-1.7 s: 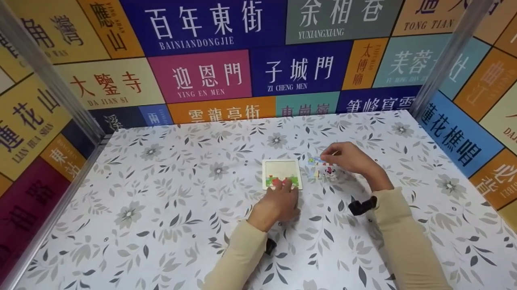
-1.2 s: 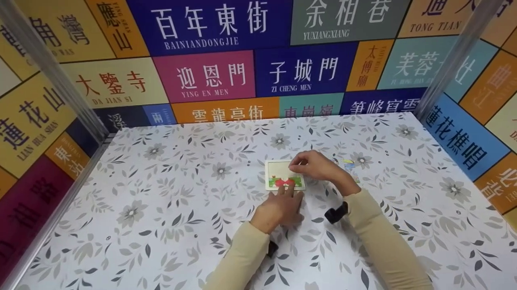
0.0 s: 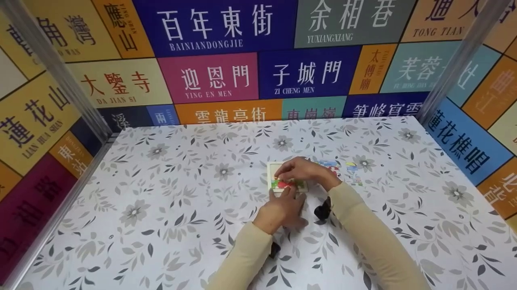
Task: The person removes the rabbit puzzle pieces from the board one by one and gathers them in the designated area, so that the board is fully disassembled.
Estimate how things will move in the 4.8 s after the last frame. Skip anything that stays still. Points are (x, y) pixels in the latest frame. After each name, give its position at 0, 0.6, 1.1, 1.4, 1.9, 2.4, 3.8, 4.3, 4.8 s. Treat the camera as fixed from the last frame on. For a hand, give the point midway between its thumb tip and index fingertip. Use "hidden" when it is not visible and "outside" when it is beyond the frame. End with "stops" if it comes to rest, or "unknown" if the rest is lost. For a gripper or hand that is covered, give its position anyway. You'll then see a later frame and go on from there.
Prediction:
green puzzle piece with pink patch: (275, 184) (275, 183) (289, 170) (311, 178) (324, 192) stops
right hand: (283, 173) (283, 172) (296, 160) (316, 166) (329, 180) (328, 181) (295, 168) (296, 175) (297, 178)

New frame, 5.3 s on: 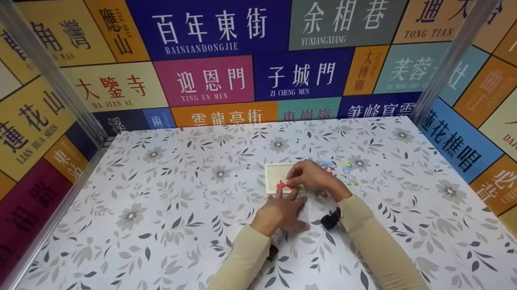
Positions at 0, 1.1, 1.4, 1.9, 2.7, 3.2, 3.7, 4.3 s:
red puzzle piece: (284, 185) (333, 187) (334, 194) stops
right hand: (293, 178) (342, 180) (343, 185) (337, 177) (306, 173) (301, 177) (300, 181) (302, 175)

